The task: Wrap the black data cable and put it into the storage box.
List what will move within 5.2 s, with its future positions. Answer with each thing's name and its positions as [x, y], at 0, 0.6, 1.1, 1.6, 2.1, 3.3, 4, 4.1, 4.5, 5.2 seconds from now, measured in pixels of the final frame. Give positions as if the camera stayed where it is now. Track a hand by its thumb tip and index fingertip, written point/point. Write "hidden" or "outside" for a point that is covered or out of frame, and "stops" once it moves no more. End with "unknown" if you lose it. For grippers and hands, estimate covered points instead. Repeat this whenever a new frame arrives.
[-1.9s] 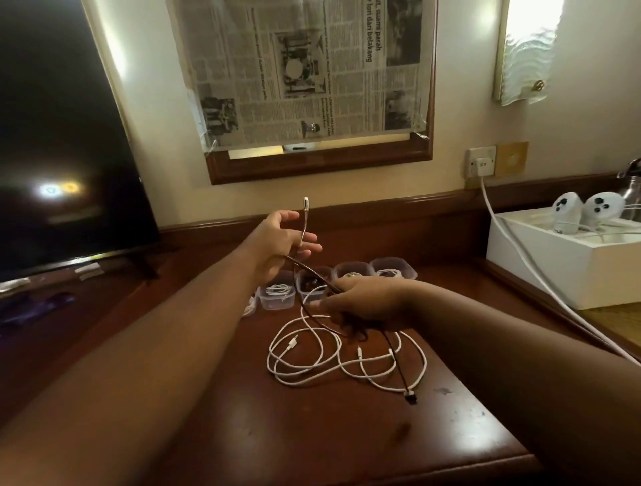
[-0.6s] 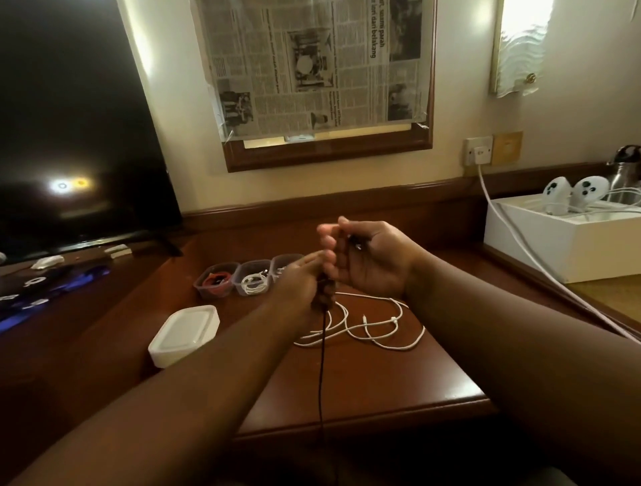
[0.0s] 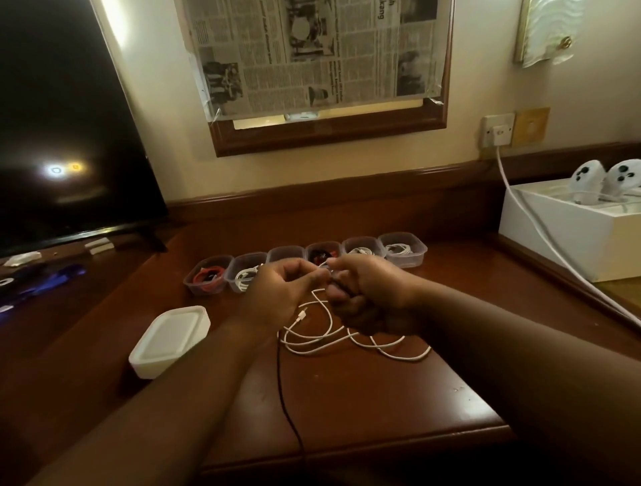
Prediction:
black data cable: [325, 281] [332, 284] [325, 295] [356, 284] [342, 278] [350, 275] [346, 281] [343, 279] [337, 278] [325, 259]
left hand: [327, 271]/[327, 279] [329, 281]/[332, 282] [334, 293]/[343, 297] [346, 296]/[362, 291] [334, 263]/[329, 269] [346, 297]/[348, 288] [338, 276]/[357, 274] [339, 281]/[359, 278] [330, 268]/[345, 275] [324, 255]/[331, 251]
right hand: [328, 262]/[342, 297] [334, 255]/[345, 298] [316, 267]/[340, 298] [357, 208]/[340, 239] [329, 242]/[350, 297] [345, 244]/[345, 271] [347, 243]/[377, 268] [348, 243]/[377, 271] [329, 238]/[339, 266] [334, 239]/[332, 251]

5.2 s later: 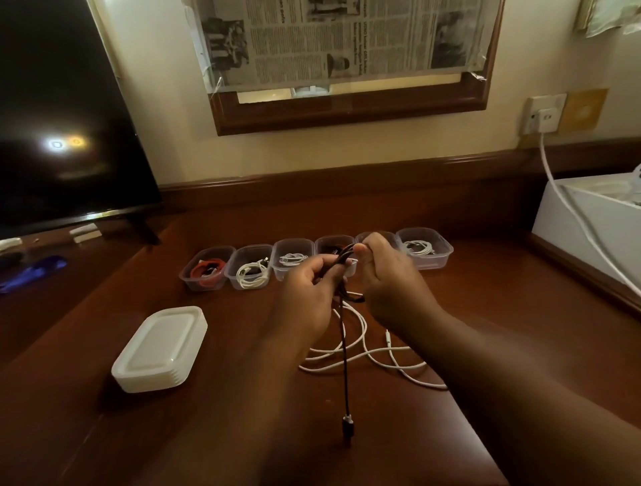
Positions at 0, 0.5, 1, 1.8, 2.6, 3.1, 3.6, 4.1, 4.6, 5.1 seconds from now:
black data cable: [346, 269] [360, 294] [364, 290] [376, 277] [361, 281] [360, 282] [373, 278] [372, 281] [364, 270] [359, 268]
left hand: [345, 263]/[354, 259] [363, 291]/[364, 278] [342, 287]/[353, 276] [356, 287]/[360, 284] [356, 287]/[363, 282] [365, 288]/[363, 291] [350, 291]/[353, 274] [350, 294]/[363, 281] [352, 280]/[361, 276] [351, 283]/[356, 272]
right hand: [357, 245]/[354, 258] [368, 272]/[367, 286] [371, 269]/[374, 280] [391, 261]/[384, 274] [370, 273]/[367, 291] [367, 277]/[369, 293] [382, 263]/[379, 280] [383, 264]/[374, 281] [377, 268]/[366, 281] [366, 274]/[354, 281]

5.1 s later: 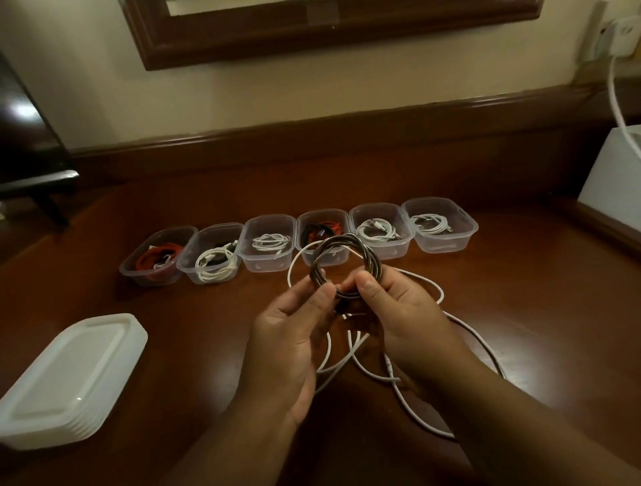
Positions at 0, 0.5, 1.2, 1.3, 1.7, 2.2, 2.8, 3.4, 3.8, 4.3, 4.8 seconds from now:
black data cable: [346, 267] [336, 275] [329, 290] [330, 291] [337, 284] [347, 276] [348, 278] [338, 265] [339, 276] [339, 275] [334, 273]
left hand: [332, 291]/[340, 274] [327, 294]/[323, 272] [329, 302]/[320, 258] [326, 308]/[327, 264] [334, 308]/[324, 251] [326, 301]/[340, 269] [321, 312]/[342, 265] [340, 289]/[349, 282] [339, 300]/[334, 281] [342, 305]/[337, 277] [345, 306]/[325, 282]
right hand: [357, 276]/[337, 287] [350, 282]/[344, 283] [342, 298]/[341, 293] [343, 296]/[342, 292] [354, 288]/[352, 279] [365, 276]/[363, 275] [371, 273]/[372, 281] [356, 281]/[350, 280] [347, 288]/[337, 290] [344, 287]/[335, 292] [339, 297]/[336, 293]

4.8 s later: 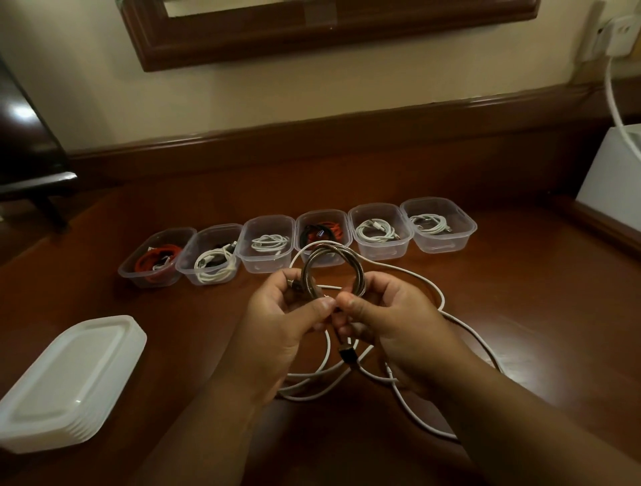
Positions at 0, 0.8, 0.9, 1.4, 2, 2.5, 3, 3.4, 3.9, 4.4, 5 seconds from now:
black data cable: [333, 274] [346, 267] [339, 273] [319, 300] [326, 309] [328, 312] [351, 292] [344, 289] [311, 309] [298, 314] [397, 208]
long white data cable: [339, 365] [339, 365] [339, 365] [339, 365] [339, 365] [339, 365] [339, 365] [339, 365] [339, 365] [339, 365] [378, 330]
left hand: [344, 307]/[324, 283] [333, 304]/[337, 291] [337, 304]/[339, 293] [335, 324]/[336, 282] [331, 305]/[348, 293] [328, 314]/[344, 298] [328, 293]/[352, 294] [316, 285]/[338, 295] [258, 275]/[286, 291] [238, 272]/[271, 286] [332, 219]/[341, 232]
right hand: [338, 298]/[335, 294] [346, 290]/[342, 291] [342, 295]/[335, 296] [341, 289]/[325, 316] [346, 293]/[339, 313] [347, 293]/[327, 298] [366, 268]/[357, 301] [361, 274]/[356, 307] [320, 300]/[319, 329] [303, 310]/[303, 335] [410, 200]/[408, 209]

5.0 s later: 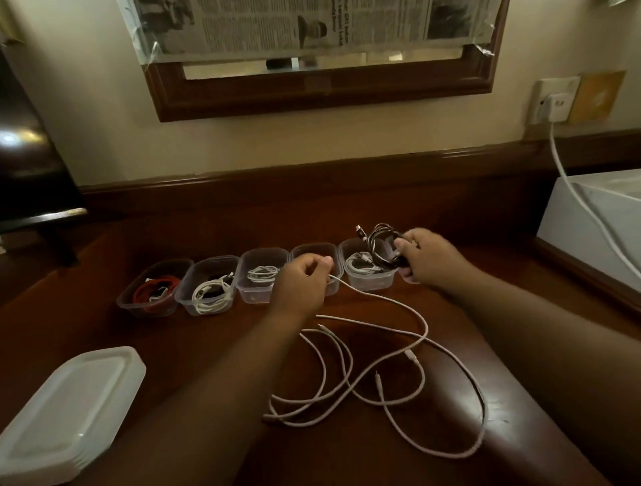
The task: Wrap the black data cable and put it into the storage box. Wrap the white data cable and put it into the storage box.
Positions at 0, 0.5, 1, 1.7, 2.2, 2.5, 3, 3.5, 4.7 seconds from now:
black data cable: [384, 246] [364, 263] [368, 269] stops
long white data cable: [371, 356] [372, 352] [368, 344] [364, 409] [380, 310] [400, 252] [296, 398] [319, 482] [350, 378]
left hand: [327, 255]/[335, 266] [336, 276]/[330, 274] [334, 237]/[336, 236] [327, 193]/[325, 176] [336, 343]/[343, 347] [218, 229]/[251, 244] [235, 191]/[262, 186] [316, 226]/[340, 213] [252, 222]/[265, 180]
right hand: [395, 238]/[393, 247] [369, 261]/[377, 261] [349, 236]/[355, 261] [314, 317]/[321, 318] [373, 196]/[352, 209] [402, 190]/[377, 216] [329, 316]/[373, 340] [334, 320]/[332, 349] [336, 302]/[304, 297]

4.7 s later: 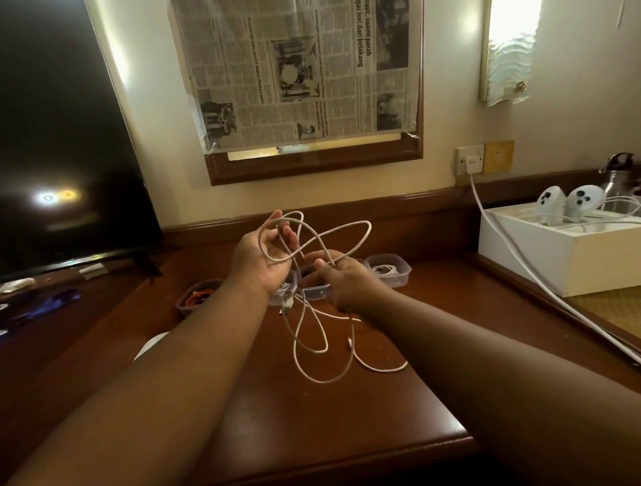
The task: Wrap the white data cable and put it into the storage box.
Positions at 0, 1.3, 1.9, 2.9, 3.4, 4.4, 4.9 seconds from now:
long white data cable: [316, 266] [326, 256] [375, 238] [347, 238] [377, 356] [365, 403] [324, 371]
thin white data cable: [351, 341] [351, 341] [345, 344] [301, 372] stops
left hand: [279, 234]/[285, 215] [333, 299]/[326, 294] [321, 340]/[330, 337] [276, 229]/[278, 212] [289, 276]/[310, 277] [276, 248]/[287, 223] [288, 244]/[309, 257]
right hand: [316, 262]/[304, 263] [334, 239]/[335, 242] [390, 220]/[380, 222] [355, 220]/[360, 232] [313, 347]/[338, 384] [348, 239]/[361, 251] [332, 281]/[330, 307]

